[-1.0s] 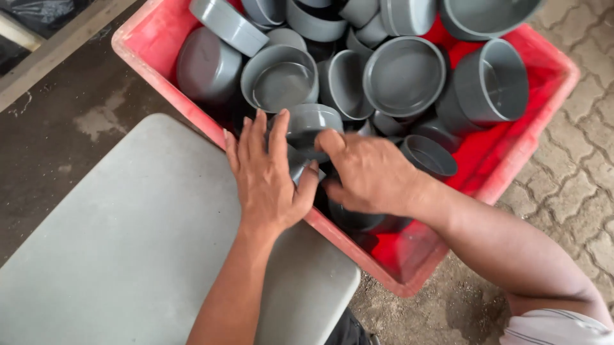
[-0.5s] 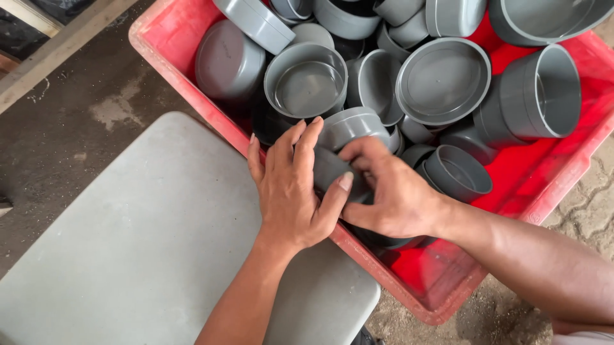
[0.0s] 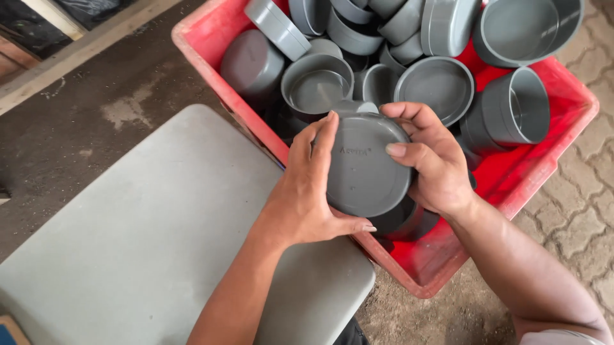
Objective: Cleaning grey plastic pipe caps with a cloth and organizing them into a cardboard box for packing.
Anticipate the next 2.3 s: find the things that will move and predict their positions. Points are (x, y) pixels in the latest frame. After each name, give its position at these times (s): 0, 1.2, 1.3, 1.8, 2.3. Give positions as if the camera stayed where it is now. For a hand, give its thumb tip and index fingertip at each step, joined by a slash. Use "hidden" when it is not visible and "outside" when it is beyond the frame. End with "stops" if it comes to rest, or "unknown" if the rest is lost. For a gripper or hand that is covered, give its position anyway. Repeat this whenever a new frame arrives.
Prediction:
grey plastic pipe cap: (367, 165) outside outside outside outside
left hand: (373, 231)/(330, 116) outside outside outside outside
right hand: (396, 148)/(388, 111) outside outside outside outside

